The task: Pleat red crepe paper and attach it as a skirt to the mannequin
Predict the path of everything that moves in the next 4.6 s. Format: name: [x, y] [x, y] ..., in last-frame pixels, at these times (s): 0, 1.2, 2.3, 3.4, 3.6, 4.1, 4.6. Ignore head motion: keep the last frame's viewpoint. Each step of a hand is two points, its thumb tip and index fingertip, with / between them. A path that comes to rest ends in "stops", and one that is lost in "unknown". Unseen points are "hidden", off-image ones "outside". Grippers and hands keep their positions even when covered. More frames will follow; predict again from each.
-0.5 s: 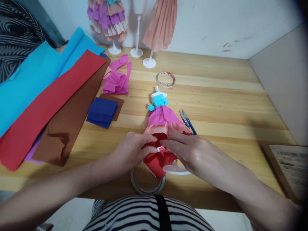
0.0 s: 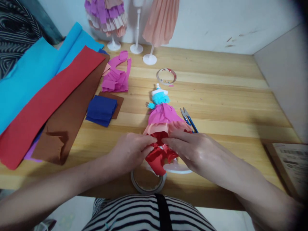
pleated red crepe paper: [160, 155] [161, 156] [161, 155] [162, 156] [162, 156] [166, 151] [174, 146]
left hand: [151, 147]/[153, 152] [148, 149]/[152, 151] [146, 148]/[149, 154] [150, 146]/[144, 154] [151, 145]/[145, 155] [153, 145]/[156, 147] [169, 152]/[169, 155]
right hand: [171, 146]/[165, 151] [175, 147]/[169, 158] [175, 148]/[168, 155] [172, 149]/[164, 148] [174, 154]/[165, 148] [186, 131]/[177, 132] [184, 124]/[185, 132]

